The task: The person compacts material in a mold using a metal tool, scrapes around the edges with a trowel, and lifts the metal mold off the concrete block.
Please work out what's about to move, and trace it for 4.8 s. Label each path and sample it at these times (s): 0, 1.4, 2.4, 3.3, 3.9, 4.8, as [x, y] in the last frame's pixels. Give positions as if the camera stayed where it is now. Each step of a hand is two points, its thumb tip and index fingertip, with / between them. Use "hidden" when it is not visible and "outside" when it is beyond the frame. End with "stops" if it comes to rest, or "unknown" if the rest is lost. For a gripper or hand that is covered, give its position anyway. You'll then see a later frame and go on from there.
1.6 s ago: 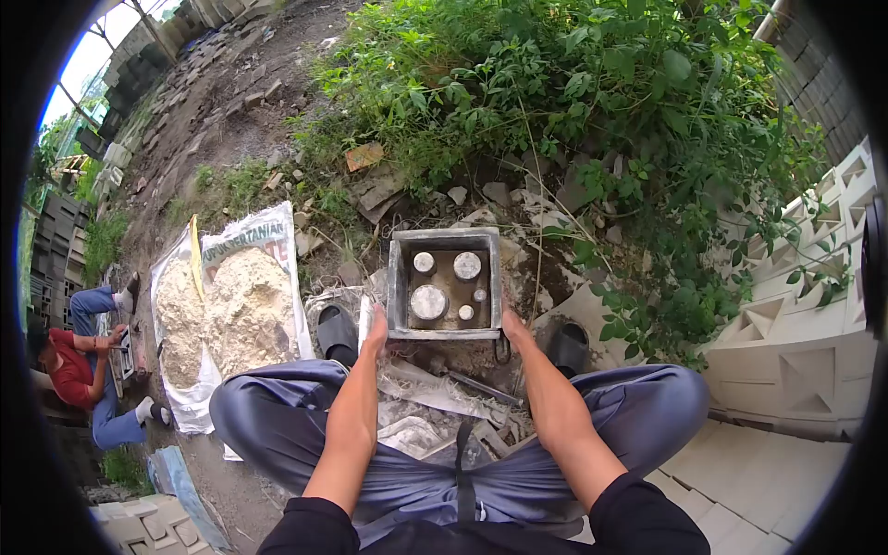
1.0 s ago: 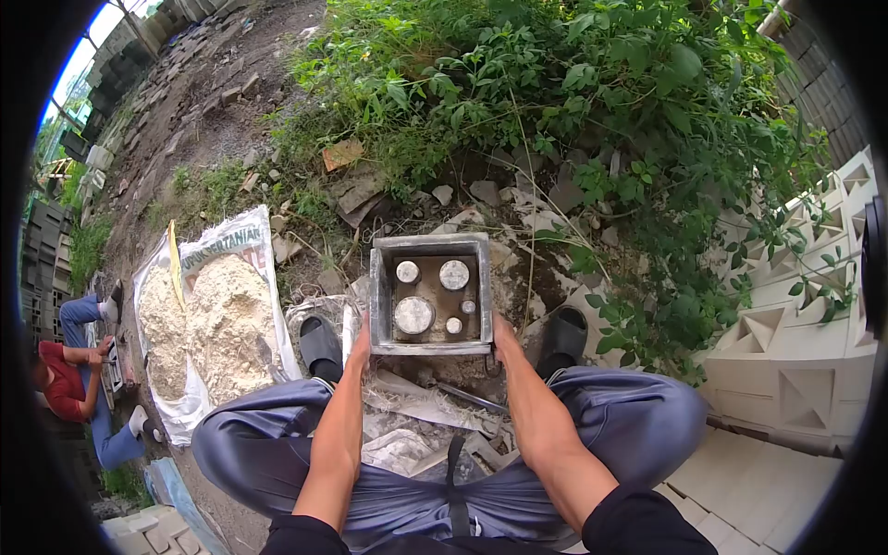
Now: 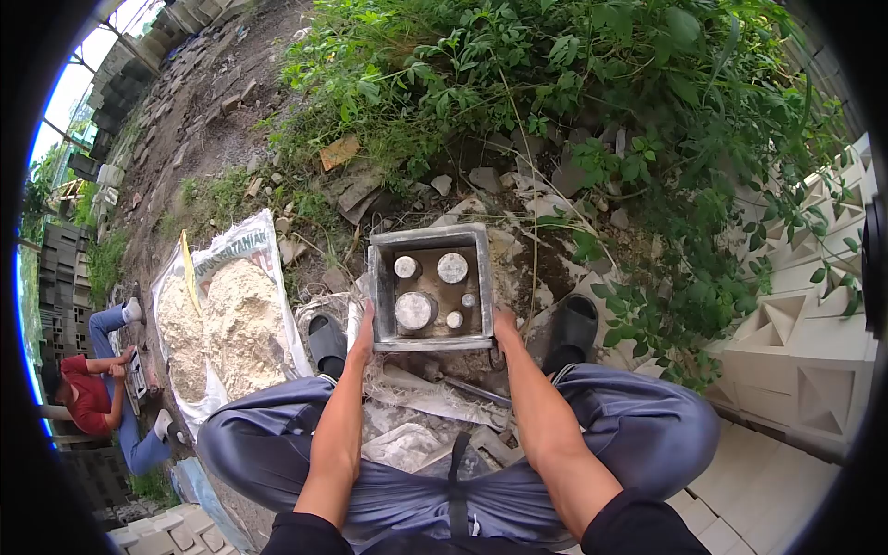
square metal mold with round pegs: [430, 289] [468, 222] stops
long-handled metal tool: [472, 390] [472, 390] [483, 392] [493, 370] [499, 356] [536, 350]
left hand: [363, 301]/[374, 302] [404, 241]/[421, 241] [374, 377]/[375, 360] [400, 384]/[417, 370] [410, 306]/[411, 298] [393, 295]/[394, 298]
right hand: [487, 302]/[488, 310] [529, 222]/[516, 227] [455, 380]/[458, 375] [524, 351]/[534, 340] [559, 284]/[558, 281] [545, 333]/[560, 324]

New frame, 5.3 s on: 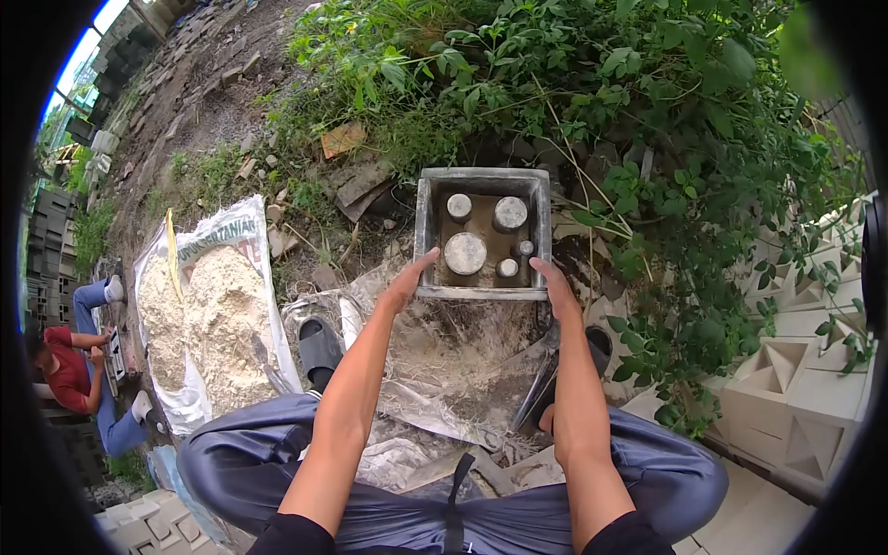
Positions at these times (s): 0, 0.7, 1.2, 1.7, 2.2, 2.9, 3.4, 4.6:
square metal mold with round pegs: [483, 233] [465, 266] [436, 297] stops
crumpled white plastic sack: [409, 404] [409, 404] [409, 404] [401, 401] [388, 397] [407, 406] stops
left hand: [435, 251]/[436, 257] [409, 298]/[412, 304] [380, 344]/[371, 345] [378, 387]/[366, 371] [358, 344]/[349, 336] [384, 323]/[387, 327] [389, 335]/[390, 339] [440, 345]/[420, 310]
right hand: [535, 259]/[532, 257] [516, 305]/[514, 295] [479, 337]/[487, 328] [478, 350]/[499, 339] [475, 354]/[492, 345] [480, 325]/[486, 311] [488, 314]/[490, 310] [473, 324]/[487, 312]

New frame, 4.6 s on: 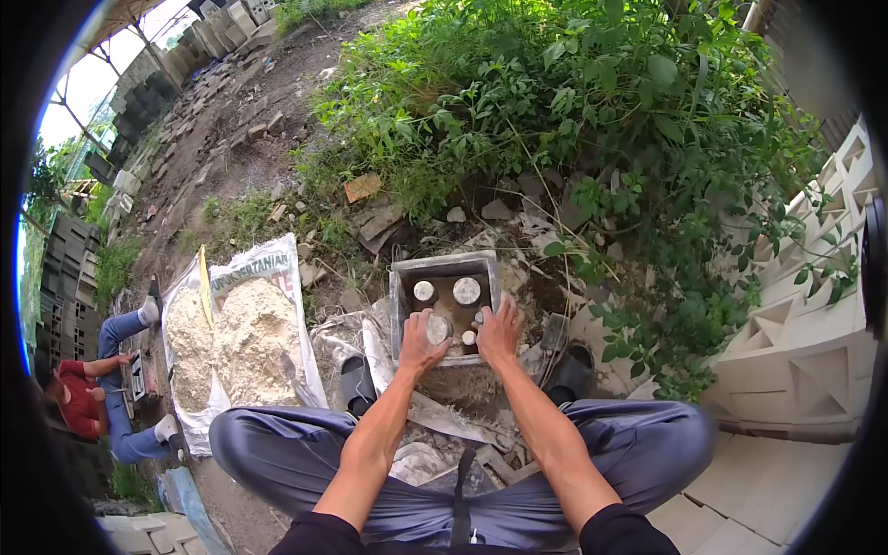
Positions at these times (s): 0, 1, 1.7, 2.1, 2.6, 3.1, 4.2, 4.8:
left hand: [448, 340]/[431, 311] [443, 338]/[422, 313] [405, 330]/[393, 314] [405, 333]/[397, 317] stops
right hand: [475, 324]/[486, 313] [493, 333]/[503, 303] [493, 322]/[502, 299] [493, 320]/[503, 298] [491, 322]/[506, 296] [489, 324]/[499, 292] [494, 319]/[500, 291] [495, 318]/[506, 290]

